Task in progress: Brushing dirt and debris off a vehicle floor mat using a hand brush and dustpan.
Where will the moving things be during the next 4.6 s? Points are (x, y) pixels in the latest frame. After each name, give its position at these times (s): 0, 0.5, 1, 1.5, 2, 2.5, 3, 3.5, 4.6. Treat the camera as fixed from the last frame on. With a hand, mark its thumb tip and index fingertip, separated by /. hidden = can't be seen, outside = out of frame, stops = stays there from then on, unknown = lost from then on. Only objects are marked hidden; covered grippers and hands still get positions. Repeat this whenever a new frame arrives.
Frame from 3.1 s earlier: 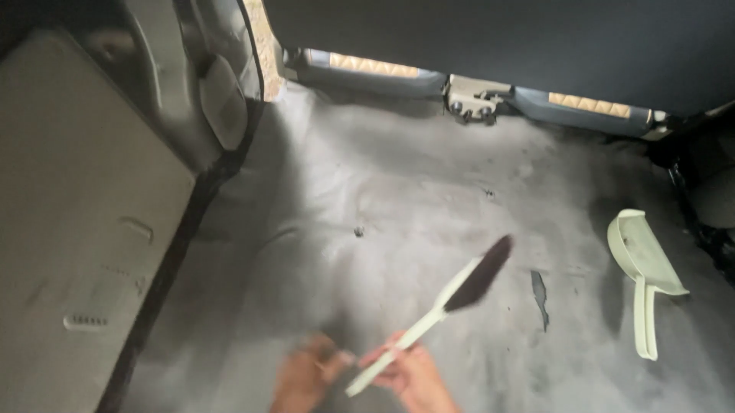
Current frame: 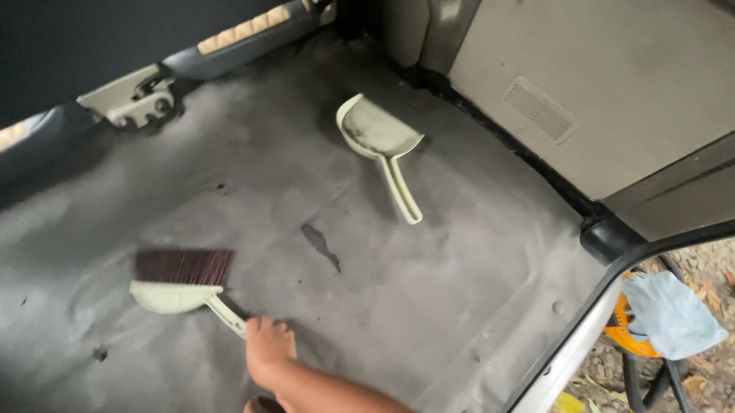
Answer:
pale green hand brush with dark bristles: (191, 291) (404, 89) (539, 190) (566, 142) (592, 214) (622, 212) (613, 233) (607, 240) (619, 231)
right hand: (256, 329)/(254, 321) (438, 118)/(459, 116) (574, 220)/(581, 238) (609, 209)/(632, 187) (644, 264)/(635, 235) (688, 261)/(679, 237) (675, 278)/(667, 255) (663, 282)/(654, 262) (668, 281)/(671, 265)

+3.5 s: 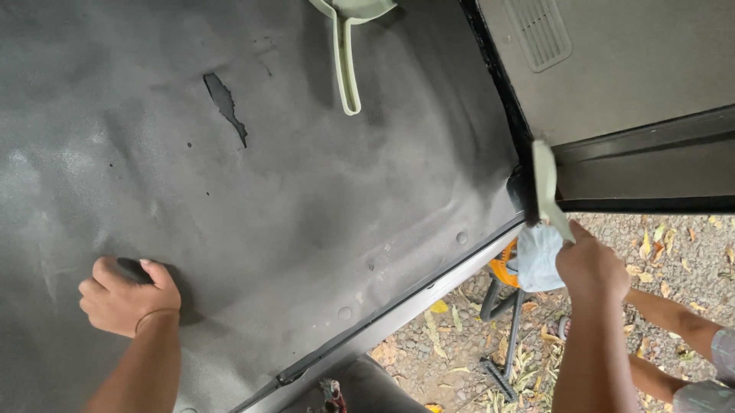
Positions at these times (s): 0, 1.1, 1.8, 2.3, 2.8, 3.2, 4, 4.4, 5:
pale green hand brush with dark bristles: (546, 193) (560, 187) (559, 162) (438, 140) (509, 186) (523, 226) (501, 243) (475, 38) (518, 143)
right hand: (575, 244)/(576, 224) (579, 244)/(587, 230) (570, 230)/(580, 207) (452, 229)/(458, 197) (504, 278)/(525, 250) (527, 309)/(536, 266) (543, 307)/(543, 284) (510, 105)/(513, 83) (533, 198)/(539, 182)

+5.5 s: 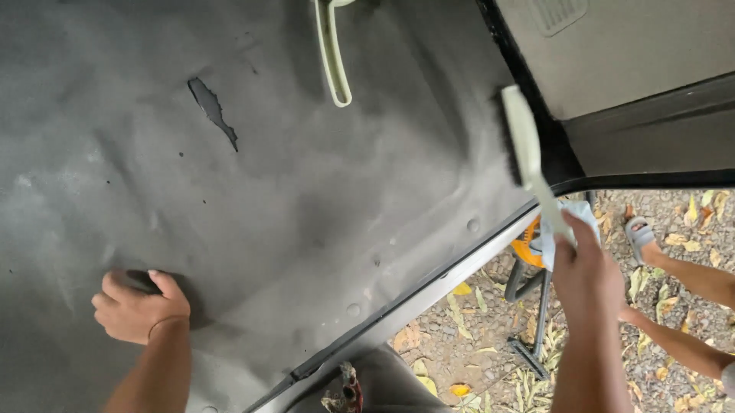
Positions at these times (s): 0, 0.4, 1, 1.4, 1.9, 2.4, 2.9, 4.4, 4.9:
pale green hand brush with dark bristles: (528, 158) (394, 244) (519, 200) outside (431, 320) (316, 377) (550, 253) (476, 174) (416, 191)
left hand: (151, 276)/(116, 278) (155, 276)/(120, 279) (104, 323)/(93, 320) outside outside outside outside outside outside
right hand: (563, 239)/(567, 217) (434, 344)/(439, 309) (529, 277)/(551, 271) outside (436, 392)/(435, 387) outside/(388, 411) (561, 314)/(559, 317) (528, 246)/(524, 265) (486, 253)/(479, 240)

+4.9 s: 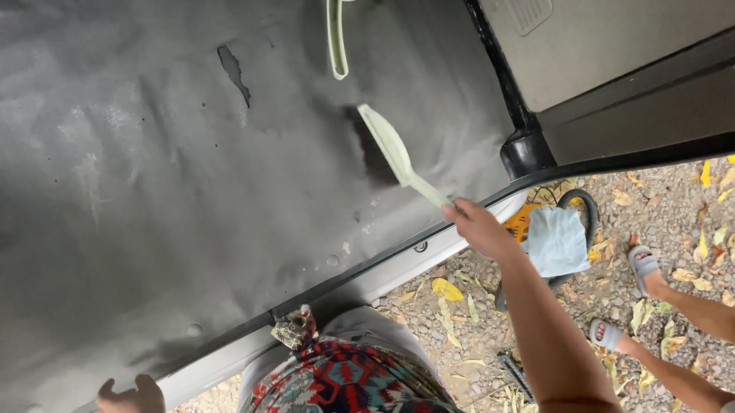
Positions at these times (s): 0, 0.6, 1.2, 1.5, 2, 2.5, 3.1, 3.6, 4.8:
pale green hand brush with dark bristles: (393, 158) (460, 95) (462, 109) (461, 95) (457, 91) (457, 94) (407, 23) (163, 7) (314, 39)
pale green dustpan: (336, 34) (336, 34) outside outside outside outside stops
left hand: (137, 376)/(106, 379) (284, 116)/(275, 110) (328, 66)/(316, 69) (240, 79)/(229, 78) (76, 224)/(52, 224) unknown
right hand: (448, 216)/(448, 210) (431, 159)/(451, 161) (429, 172)/(453, 169) (434, 162)/(454, 159) (432, 157)/(450, 156) (432, 161)/(451, 158) (434, 90)/(444, 81) (243, 48)/(238, 42) (338, 109)/(347, 97)

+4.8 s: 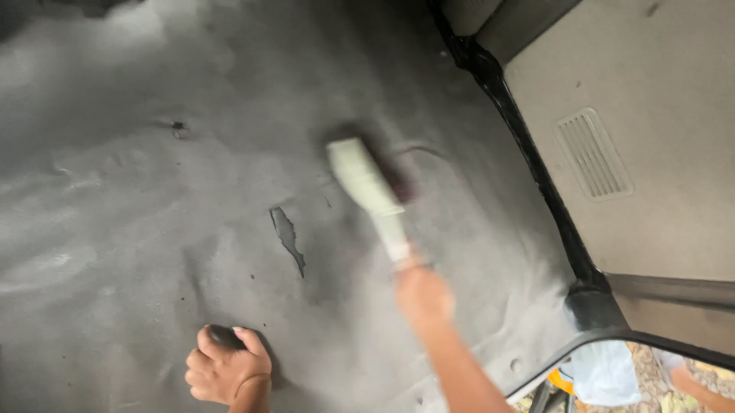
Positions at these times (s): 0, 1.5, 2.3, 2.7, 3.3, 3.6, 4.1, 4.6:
pale green hand brush with dark bristles: (377, 193) (342, 129) (418, 20) (502, 136) (598, 321) (508, 254) (125, 148) (456, 57)
right hand: (404, 271)/(410, 252) (370, 198)/(379, 202) (434, 82)/(431, 68) (525, 192)/(528, 174) (604, 408)/(616, 388) (520, 354)/(530, 328) (226, 208)/(210, 180) (478, 115)/(475, 95)

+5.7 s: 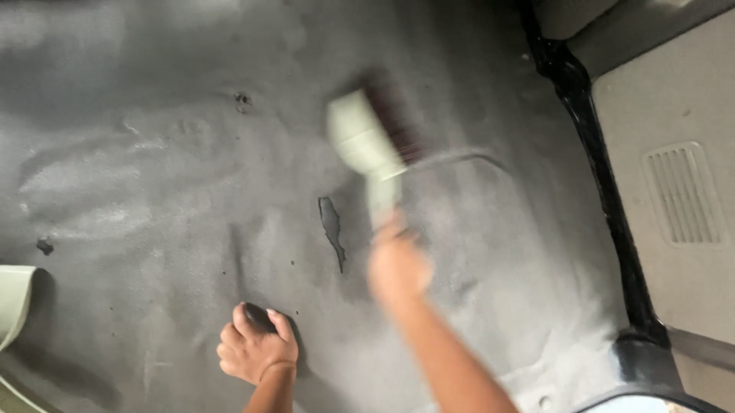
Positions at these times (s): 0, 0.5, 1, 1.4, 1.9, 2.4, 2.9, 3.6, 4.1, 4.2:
pale green hand brush with dark bristles: (374, 143) (500, 178) (315, 258) (409, 249) (576, 320) (521, 142) (580, 153) (518, 137) (527, 67) (526, 43)
right hand: (389, 248)/(402, 212) (518, 273)/(518, 258) (361, 362)/(359, 334) (440, 347)/(435, 340) outside (532, 225)/(533, 197) (578, 212)/(581, 192) (513, 198)/(495, 192) (529, 148)/(549, 103) (529, 131)/(540, 95)

